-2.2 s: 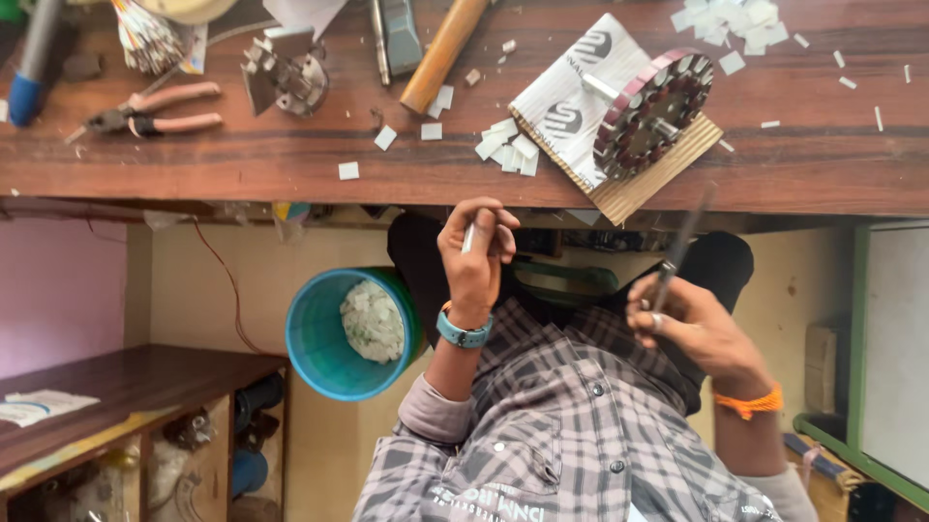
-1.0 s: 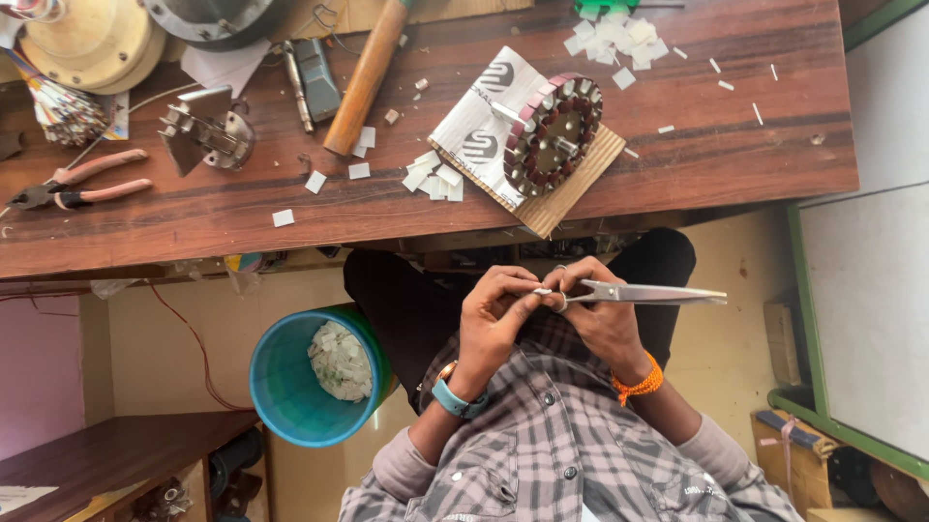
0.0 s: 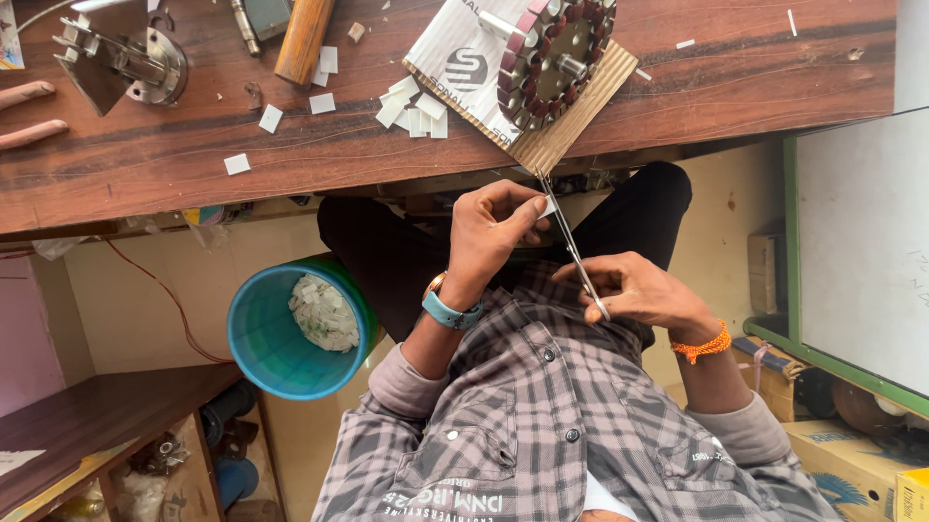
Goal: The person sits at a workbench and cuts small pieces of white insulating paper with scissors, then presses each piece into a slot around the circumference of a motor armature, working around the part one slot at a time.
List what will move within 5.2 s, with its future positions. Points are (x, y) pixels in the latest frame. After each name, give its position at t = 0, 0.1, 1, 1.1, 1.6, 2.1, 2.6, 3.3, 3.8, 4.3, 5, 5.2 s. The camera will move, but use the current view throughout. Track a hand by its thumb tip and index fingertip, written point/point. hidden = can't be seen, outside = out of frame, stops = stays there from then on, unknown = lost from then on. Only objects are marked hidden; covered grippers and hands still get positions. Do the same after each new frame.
steel scissors: (572, 249) (574, 249) (822, 70) (822, 55) (813, 35) stops
small white insulating paper piece: (546, 207) (548, 208) (520, 210) (523, 216) (552, 238) (542, 236) (544, 233) (552, 221) (565, 116) (550, 16) hidden hidden
left hand: (541, 200)/(544, 200) (544, 202)/(546, 202) (509, 208)/(514, 212) (514, 218)/(513, 217) (547, 238)/(543, 243) (548, 260)/(543, 242) (538, 225)/(534, 230) (542, 212)/(539, 212) (519, 132)/(491, 91) (545, 50)/outside (551, 55)/outside (548, 54)/outside
right hand: (579, 321)/(557, 282) (581, 321)/(561, 283) (791, 149)/(823, 125) (797, 124)/(822, 118) (560, 237)/(556, 217) (546, 237)/(548, 238) (547, 234)/(555, 219) (549, 230)/(558, 214) (575, 129)/(579, 128) (553, 18)/(558, 11) (547, 29)/(561, 18) (552, 27)/(560, 10)

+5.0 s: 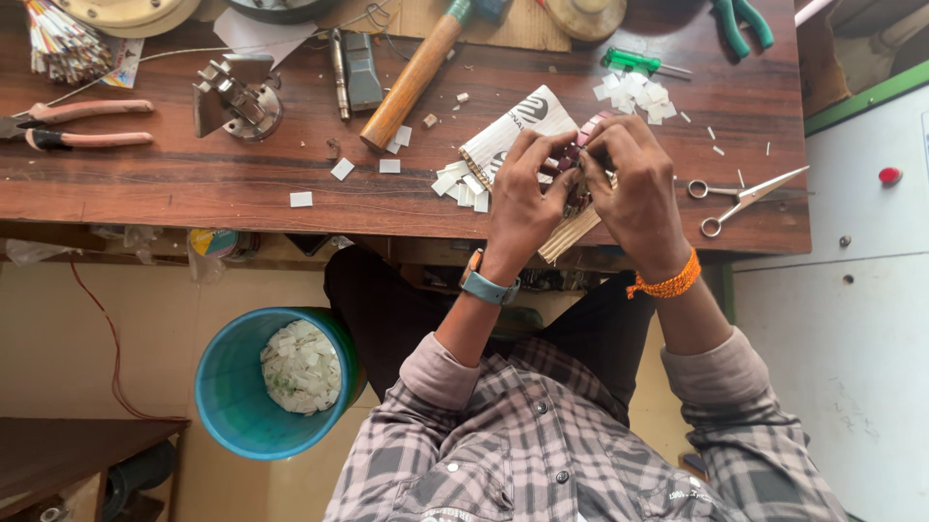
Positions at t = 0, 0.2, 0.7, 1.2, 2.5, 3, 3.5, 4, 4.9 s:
left hand: (575, 174)/(574, 133) (573, 174)/(576, 131) (592, 165)/(578, 126) (579, 150)/(559, 137) (575, 160)/(559, 125) (571, 171)/(563, 150) (570, 170)/(563, 140) (568, 177)/(559, 146) (413, 190)/(405, 198)
right hand: (579, 157)/(591, 151) (581, 156)/(590, 147) (604, 174)/(599, 157) (622, 202)/(616, 199) (606, 101)/(585, 98) (616, 97)/(586, 110) (601, 176)/(588, 152) (600, 170)/(586, 145) (684, 220)/(687, 201)

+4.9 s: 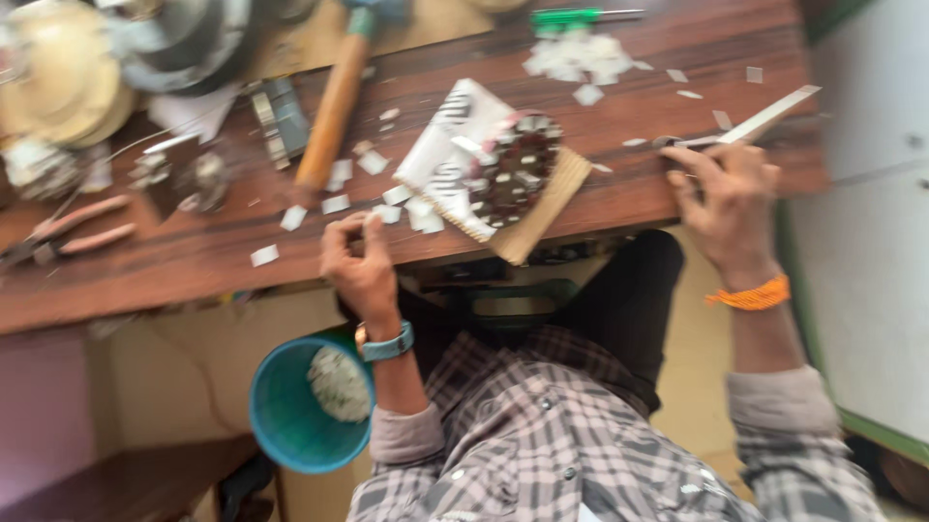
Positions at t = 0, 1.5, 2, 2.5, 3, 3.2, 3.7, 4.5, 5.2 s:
steel scissors: (730, 139) (613, 304) (617, 299) (744, 142) (720, 142) stops
small white insulating paper piece: (383, 213) (601, 269) (597, 267) (588, 266) (595, 268) (598, 266) (533, 283) (524, 228) (507, 140)
left hand: (374, 216)/(368, 226) (596, 265)/(600, 259) (593, 261)/(597, 260) (582, 266)/(582, 260) (591, 267)/(587, 267) (589, 273)/(591, 268) (536, 287)/(524, 289) (500, 214)/(457, 175) (510, 166)/(424, 84)
right hand: (676, 179)/(675, 158) (608, 389)/(589, 338) (617, 360)/(604, 336) (749, 197)/(772, 186) (605, 270)/(602, 252) (601, 272)/(609, 265) (545, 303)/(549, 283) (533, 235)/(537, 230) (512, 142)/(517, 141)

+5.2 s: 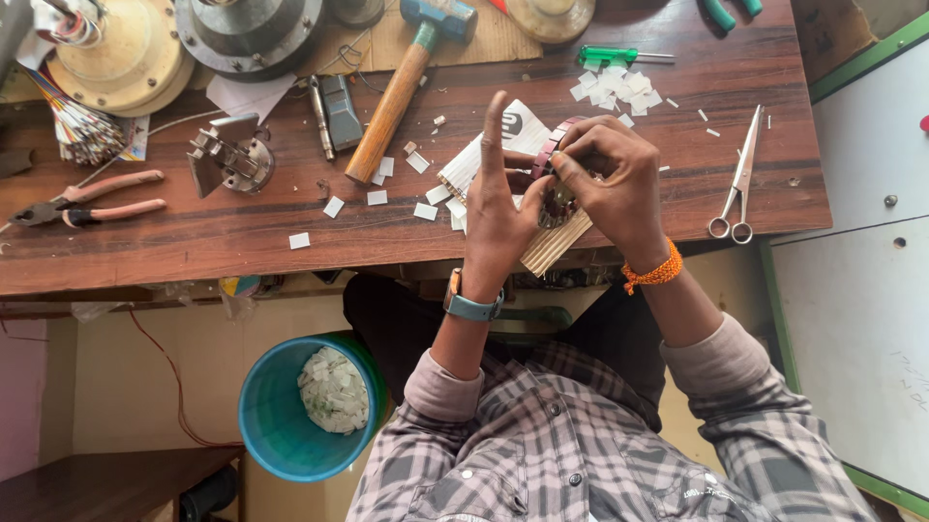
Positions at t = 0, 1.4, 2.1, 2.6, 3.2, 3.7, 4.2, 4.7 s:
left hand: (551, 180)/(490, 95) (562, 181)/(552, 138) (563, 163)/(533, 142) (556, 164)/(534, 159) (543, 167)/(530, 164) (536, 191)/(529, 154) (543, 194)/(535, 157) (425, 220)/(412, 193)
right hand: (559, 157)/(564, 157) (560, 165)/(561, 150) (616, 186)/(612, 180) (600, 171)/(604, 150) (558, 184)/(585, 131) (568, 197)/(559, 158) (594, 194)/(557, 165) (728, 189)/(740, 196)

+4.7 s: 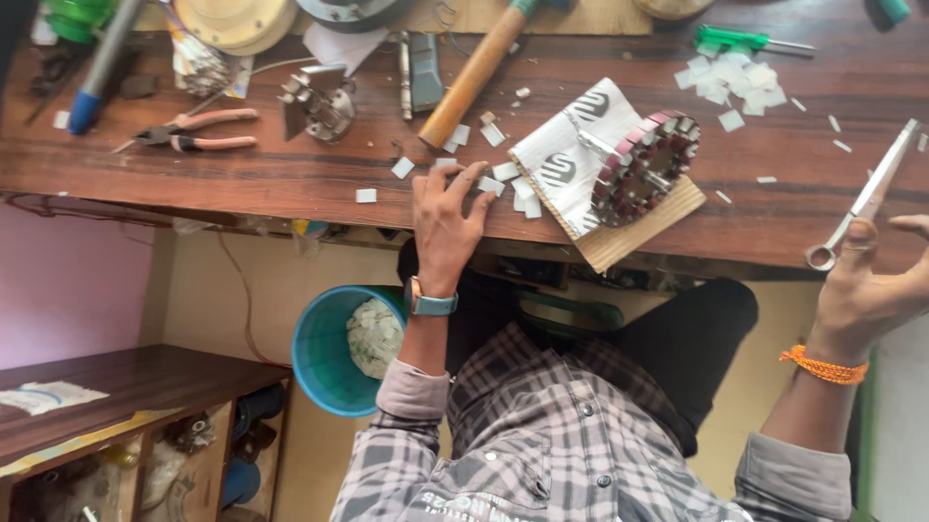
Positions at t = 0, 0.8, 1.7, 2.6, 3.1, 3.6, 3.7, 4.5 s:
steel scissors: (867, 203) (842, 233) (664, 336) (824, 274) (845, 197) (839, 189) stops
small white insulating paper piece: (446, 164) (527, 239) (656, 288) (660, 286) (656, 309) (654, 277) (647, 274) (598, 282)
left hand: (489, 197)/(481, 167) (524, 244)/(522, 220) (653, 280)/(658, 278) (651, 281)/(656, 280) (644, 307)/(642, 310) (648, 271)/(645, 270) (639, 275)/(637, 274) (597, 286)/(584, 286)
right hand: (850, 218)/(863, 228) (812, 295)/(884, 245) (641, 409)/(631, 351) (793, 318)/(862, 280) (845, 254)/(863, 255) (670, 284)/(666, 252) (654, 288)/(652, 262) (604, 294)/(602, 278)

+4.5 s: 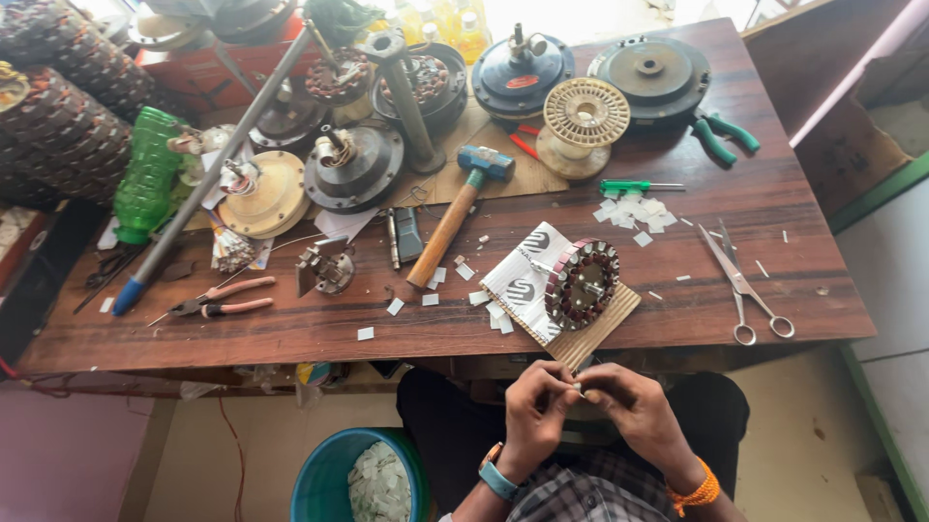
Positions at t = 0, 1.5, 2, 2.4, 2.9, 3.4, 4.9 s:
left hand: (577, 391)/(567, 393) (584, 299)/(574, 258) (594, 282)/(570, 263) (591, 268)/(573, 263) (576, 282)/(563, 282) (580, 280)/(563, 275) (521, 378)/(522, 368)
right hand: (589, 401)/(584, 386) (586, 279)/(590, 276) (604, 288)/(603, 276) (707, 286)/(703, 282) (674, 299)/(672, 293) (666, 302)/(666, 294) (766, 325)/(789, 300)

